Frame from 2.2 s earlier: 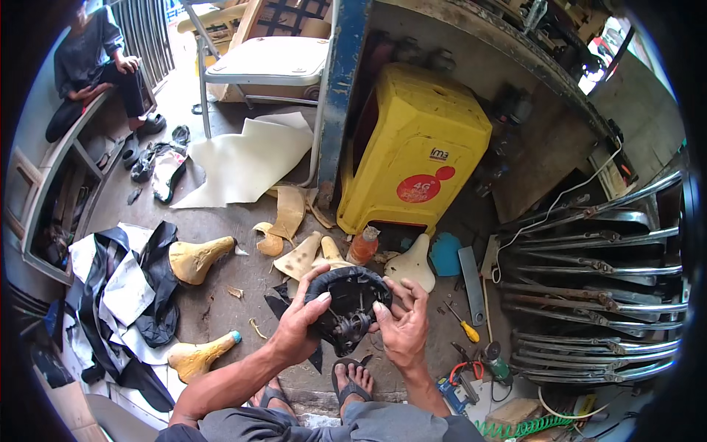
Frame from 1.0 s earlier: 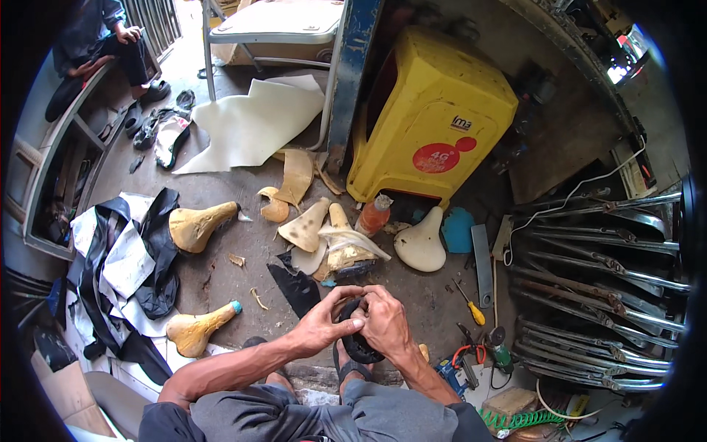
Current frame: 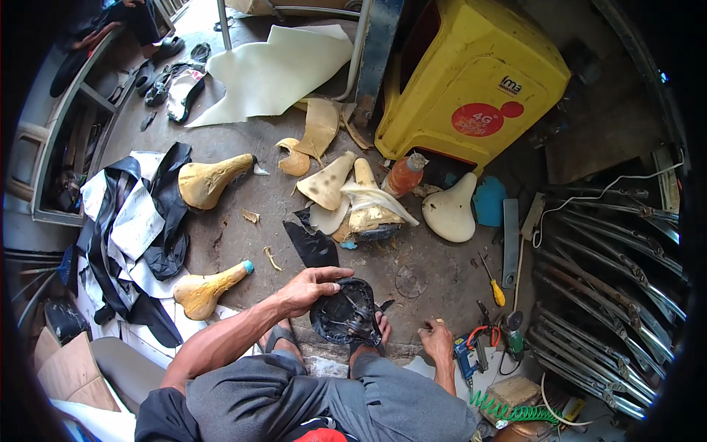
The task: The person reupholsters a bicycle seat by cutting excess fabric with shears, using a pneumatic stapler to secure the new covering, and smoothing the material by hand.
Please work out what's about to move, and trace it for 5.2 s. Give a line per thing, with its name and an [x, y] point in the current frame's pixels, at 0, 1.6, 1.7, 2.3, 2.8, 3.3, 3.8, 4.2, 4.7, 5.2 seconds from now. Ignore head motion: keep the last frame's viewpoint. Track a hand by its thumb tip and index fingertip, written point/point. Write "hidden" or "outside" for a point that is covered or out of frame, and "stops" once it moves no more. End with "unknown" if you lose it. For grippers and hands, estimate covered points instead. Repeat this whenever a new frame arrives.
black bicycle seat with cover: [345, 312] [312, 271] [310, 272] [309, 284] [314, 284] stops
orange-handled shears: [484, 331] [479, 328] [479, 326] [416, 332] [335, 302] [327, 295] stops
left hand: [338, 289]/[352, 275] [311, 249]/[320, 240] [310, 249]/[319, 241] [317, 259]/[318, 255] [318, 258]/[320, 255] stops
right hand: [422, 330]/[427, 320] [474, 333]/[495, 323] [475, 332]/[495, 322] [415, 330]/[421, 325] [339, 298]/[343, 318] [333, 289]/[338, 307] [333, 286]/[339, 307] stops

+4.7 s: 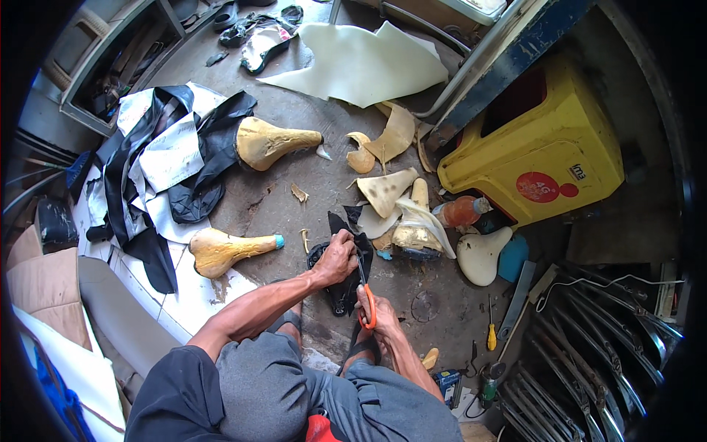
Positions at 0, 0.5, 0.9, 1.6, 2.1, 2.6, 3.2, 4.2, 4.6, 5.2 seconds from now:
black bicycle seat with cover: [339, 286] [337, 286] [339, 287] [339, 287] [340, 286] [339, 283] [339, 293] [338, 296] [341, 285] [347, 251]
orange-handled shears: [367, 296] [368, 294] [369, 295] [369, 293] [366, 291] [367, 292] [367, 301] [366, 308] [370, 319] [407, 275]
left hand: [354, 259]/[352, 254] [353, 259]/[350, 253] [354, 259]/[350, 255] [355, 260]/[351, 255] [355, 261]/[350, 255] [351, 258]/[348, 251] [351, 262]/[353, 256] [353, 267]/[356, 262] [323, 228]/[325, 225] [329, 254]/[327, 232]
right hand: [360, 287]/[356, 309] [363, 286]/[359, 309] [364, 290]/[359, 313] [362, 286]/[360, 308] [357, 285]/[360, 307] [358, 285]/[360, 307] [361, 295]/[360, 317] [374, 293]/[357, 313] [365, 324]/[363, 331] [383, 281]/[388, 266]

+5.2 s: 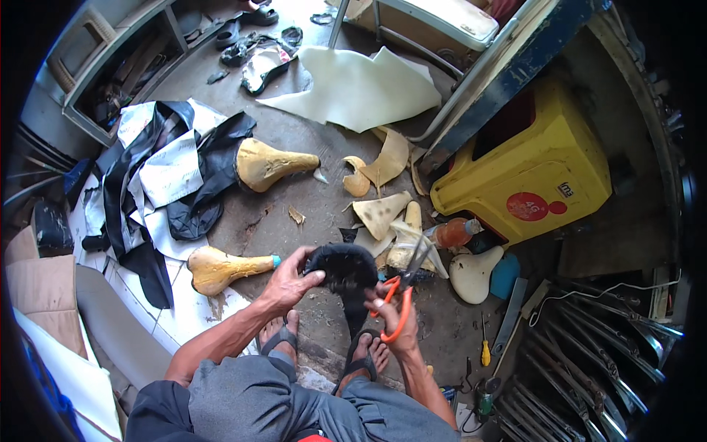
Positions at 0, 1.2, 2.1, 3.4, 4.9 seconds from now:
black bicycle seat with cover: [342, 272] [338, 288] [336, 282] [335, 284] [331, 280]
orange-handled shears: [401, 294] [398, 351] stops
blue pneumatic stapler: [450, 396] [440, 399] [399, 316] [368, 294] [436, 369]
left hand: [325, 274]/[323, 253] [364, 285]/[369, 269] [339, 307]/[354, 299] [339, 309]/[349, 301] [356, 301]/[355, 295]
right hand: [377, 300]/[382, 286] [423, 413]/[440, 408] [403, 336]/[408, 331] [379, 314]/[385, 309] [428, 379]/[436, 377]

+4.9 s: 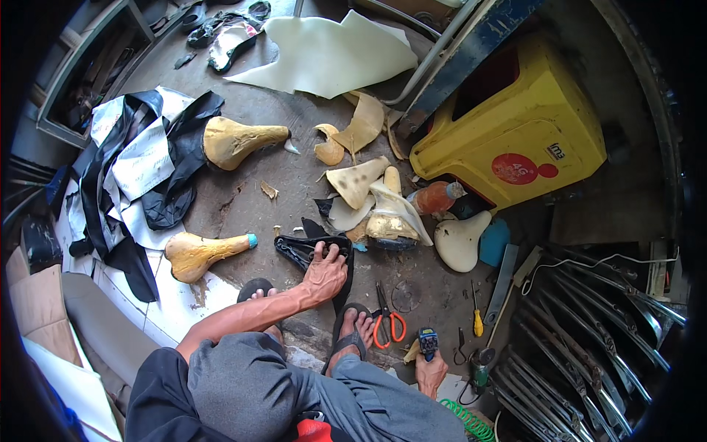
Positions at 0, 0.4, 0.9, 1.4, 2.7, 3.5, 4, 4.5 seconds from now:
black bicycle seat with cover: [313, 254] [322, 256] [323, 257] [321, 253] [348, 254] [340, 262] [346, 261] [349, 288]
blue pneumatic stapler: [428, 343] [420, 336] [374, 283] [372, 285] [448, 333] stops
left hand: [341, 275]/[339, 269] [332, 257]/[333, 236] [327, 278]/[326, 236] [331, 283]/[341, 243] [343, 283]/[314, 229] [335, 253]/[328, 237] [341, 264]/[336, 247] [345, 256]/[351, 240]
right hand: [421, 353]/[429, 351] [413, 347]/[419, 346] [375, 298]/[383, 296] [371, 299]/[381, 298] [372, 261]/[381, 234] [364, 270]/[367, 246] [361, 262]/[373, 241] [382, 252]/[378, 236]

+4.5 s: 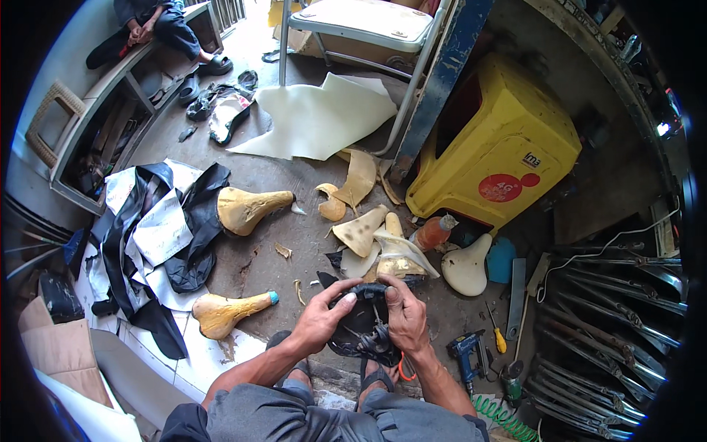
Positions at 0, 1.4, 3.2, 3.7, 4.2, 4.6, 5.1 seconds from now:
black bicycle seat with cover: [362, 326] [363, 339] [366, 334] [335, 302] [310, 290] [311, 305] [318, 299]
left hand: [354, 299]/[358, 284] [357, 318]/[350, 307] [352, 324]/[354, 313] [336, 302]/[330, 285] [308, 286]/[305, 272] [309, 300]/[313, 283] [326, 296]/[326, 281]
right hand: [386, 289]/[381, 277] [374, 295]/[374, 294] [382, 296]/[380, 298] [371, 317]/[370, 311] [330, 325]/[319, 310] [352, 321]/[348, 305] [417, 339]/[418, 328]

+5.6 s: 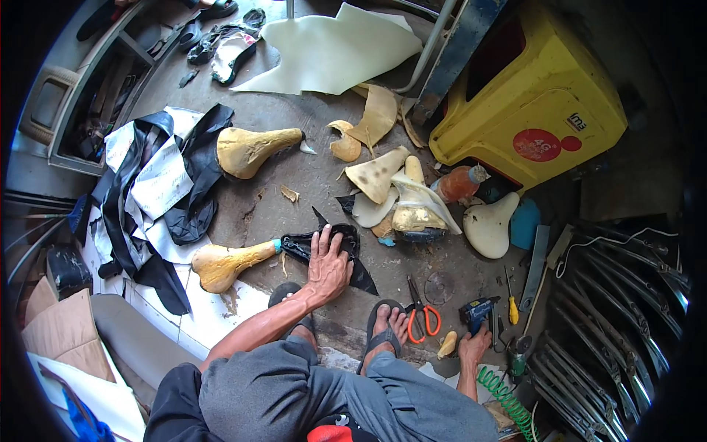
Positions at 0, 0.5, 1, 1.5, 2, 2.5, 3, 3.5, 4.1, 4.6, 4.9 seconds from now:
blue pneumatic stapler: [477, 315] [480, 308] [383, 270] [370, 268] [369, 267] [367, 275] [371, 277] [395, 276] [456, 312] [446, 312] [454, 316]
left hand: [351, 265]/[343, 256] [351, 264]/[346, 258] [349, 262]/[346, 257] [349, 264]/[347, 259] [341, 269]/[346, 255] [342, 272]/[348, 259] [348, 268]/[351, 254] [347, 266]/[351, 253] [352, 273]/[353, 260] [350, 253]/[354, 246] [343, 244]/[338, 222]
right hand: [470, 335]/[485, 323] [473, 317]/[485, 315] [388, 290]/[396, 277] [378, 286]/[384, 277] [377, 284]/[383, 273] [377, 291]/[383, 279] [383, 295]/[385, 279] [398, 293]/[406, 286] [454, 330]/[466, 311] [443, 331]/[460, 310] [421, 320]/[430, 308]

